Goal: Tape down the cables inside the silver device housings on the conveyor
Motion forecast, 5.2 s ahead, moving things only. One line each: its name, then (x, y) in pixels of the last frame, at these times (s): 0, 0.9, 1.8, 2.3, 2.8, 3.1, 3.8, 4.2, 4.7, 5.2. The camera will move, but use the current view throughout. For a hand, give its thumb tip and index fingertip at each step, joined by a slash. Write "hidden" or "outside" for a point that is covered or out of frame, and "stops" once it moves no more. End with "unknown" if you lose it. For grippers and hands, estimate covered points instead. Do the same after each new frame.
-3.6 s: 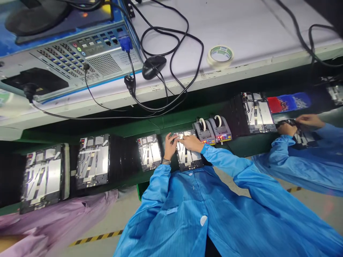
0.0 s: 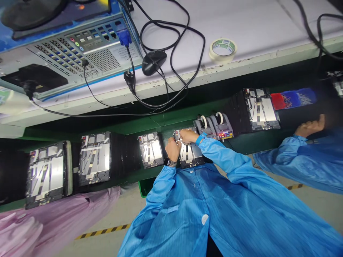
silver device housing: (188, 148) (188, 148) (188, 148) (188, 148) (188, 148) (188, 148) (188, 148) (188, 148) (188, 146) (167, 150)
white tape strip: hidden hidden hidden hidden hidden hidden (224, 140) (223, 140) (204, 141) (202, 139)
left hand: (178, 142)/(175, 140) (190, 156)/(192, 146) (192, 156)/(193, 146) (192, 156)/(193, 146) (193, 156)/(193, 146) (191, 152)/(187, 142) (189, 152)/(186, 142) (184, 152)/(177, 142) (184, 155)/(179, 147) (157, 156)/(156, 153)
right hand: (185, 142)/(183, 140) (191, 139)/(192, 141) (192, 139)/(192, 141) (192, 138)/(193, 138) (190, 137)/(199, 138) (192, 137)/(199, 140) (225, 140)/(226, 144) (224, 139)/(225, 142) (199, 150)/(205, 142) (175, 159)/(178, 142)

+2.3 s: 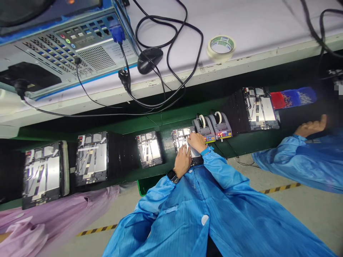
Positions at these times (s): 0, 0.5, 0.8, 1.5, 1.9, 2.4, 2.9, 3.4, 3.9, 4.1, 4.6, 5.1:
silver device housing: (186, 146) (186, 146) (186, 146) (186, 146) (186, 146) (186, 146) (165, 150) (146, 149) stops
white tape strip: hidden hidden hidden (222, 140) (222, 140) (202, 141) (200, 139) (198, 138) (195, 136) (236, 147) (230, 141) (230, 141)
left hand: (190, 156)/(191, 146) (190, 156)/(191, 146) (189, 152)/(185, 142) (187, 152)/(184, 141) (182, 152)/(175, 142) (182, 154)/(177, 147) (155, 156)/(153, 152) (140, 154)/(139, 152) (141, 155)/(138, 153) (155, 148)/(153, 144) (177, 145)/(177, 141) (184, 140)/(184, 135)
right hand: (190, 138)/(191, 138) (188, 137)/(197, 138) (191, 137)/(197, 140) (224, 139)/(224, 143) (222, 139)/(223, 142) (197, 150)/(203, 142) (173, 159)/(176, 142) (151, 158)/(157, 142) (189, 150)/(196, 140) (225, 147)/(235, 147) (222, 140)/(229, 143) (222, 141)/(229, 143)

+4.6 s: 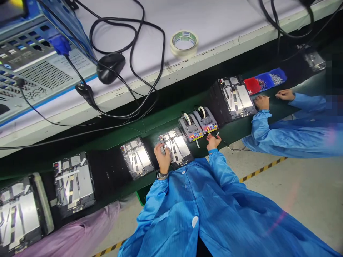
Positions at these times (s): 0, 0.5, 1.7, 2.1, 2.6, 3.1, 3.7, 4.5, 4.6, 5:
white tape strip: (218, 133) (218, 133) (169, 118) (172, 119) (172, 124) (172, 123) (168, 124) (177, 128) (178, 127) (175, 133)
left hand: (166, 148)/(164, 145) (172, 142)/(171, 137) (177, 133)/(173, 133) stops
right hand: (210, 133)/(217, 135) (210, 135)/(217, 135) (178, 132)/(171, 119) (181, 129)/(174, 119) (180, 132)/(171, 124) (180, 133)/(171, 124) (178, 135)/(170, 124) (182, 139)/(179, 128) (182, 139)/(179, 127) (181, 144)/(177, 133)

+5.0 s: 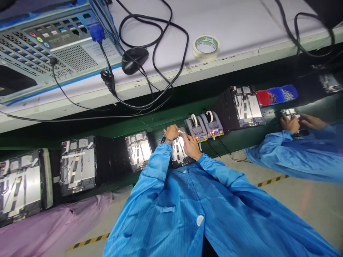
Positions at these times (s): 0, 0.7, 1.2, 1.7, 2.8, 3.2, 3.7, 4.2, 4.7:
small black pry tool: (163, 139) (156, 136) (163, 142) stops
left hand: (181, 134)/(178, 132) (162, 135)/(160, 134) (167, 142)/(164, 139) (166, 141)/(165, 139) (167, 138)/(165, 139) (167, 139)/(165, 139) (167, 140)/(163, 135) (167, 139)/(166, 135) (167, 139)/(168, 137)
right hand: (186, 143)/(183, 132) (181, 141)/(180, 133) (172, 138)/(166, 131) (170, 136)/(163, 131) (171, 138)/(167, 132) (172, 147)/(169, 141) (172, 140)/(168, 140) (174, 137)/(170, 139) (175, 135)/(170, 137)

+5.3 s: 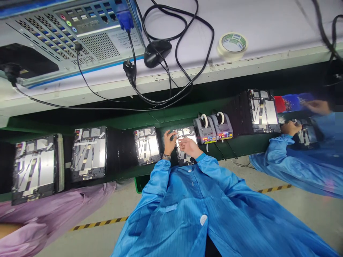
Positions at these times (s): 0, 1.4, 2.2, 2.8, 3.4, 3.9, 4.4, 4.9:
small black pry tool: (171, 138) (171, 135) (166, 146) (170, 144) (170, 142) (170, 142) (171, 142) hidden
white tape strip: (207, 148) hidden (210, 148) (180, 142) (178, 138) stops
left hand: (176, 136)/(177, 134) (178, 135)/(177, 134) (171, 144)/(171, 145) (174, 141)/(174, 141) (174, 140)/(174, 141) (175, 140)/(174, 141) (176, 140)/(174, 141) (177, 142)/(175, 141)
right hand: (183, 139)/(180, 139) (204, 143)/(201, 139) (209, 147)/(209, 148) (180, 144)/(184, 143) stops

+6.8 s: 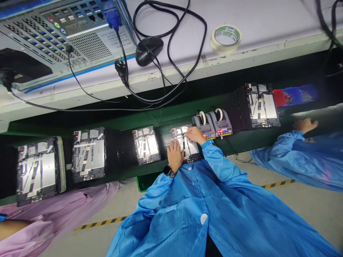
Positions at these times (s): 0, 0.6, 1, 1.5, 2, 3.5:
silver device housing: (185, 143) (185, 143) (185, 143) (185, 143) (185, 143) (163, 147)
left hand: (183, 150)/(180, 140) (183, 150)/(180, 141) (181, 149)/(180, 141) (175, 138)/(172, 135) (188, 149)/(189, 140) (155, 151)/(150, 148)
right hand: (187, 135)/(186, 136) (184, 134)/(185, 136) (188, 136)/(188, 138) (189, 136)/(189, 137) (189, 135)/(189, 135) (171, 155)/(172, 145)

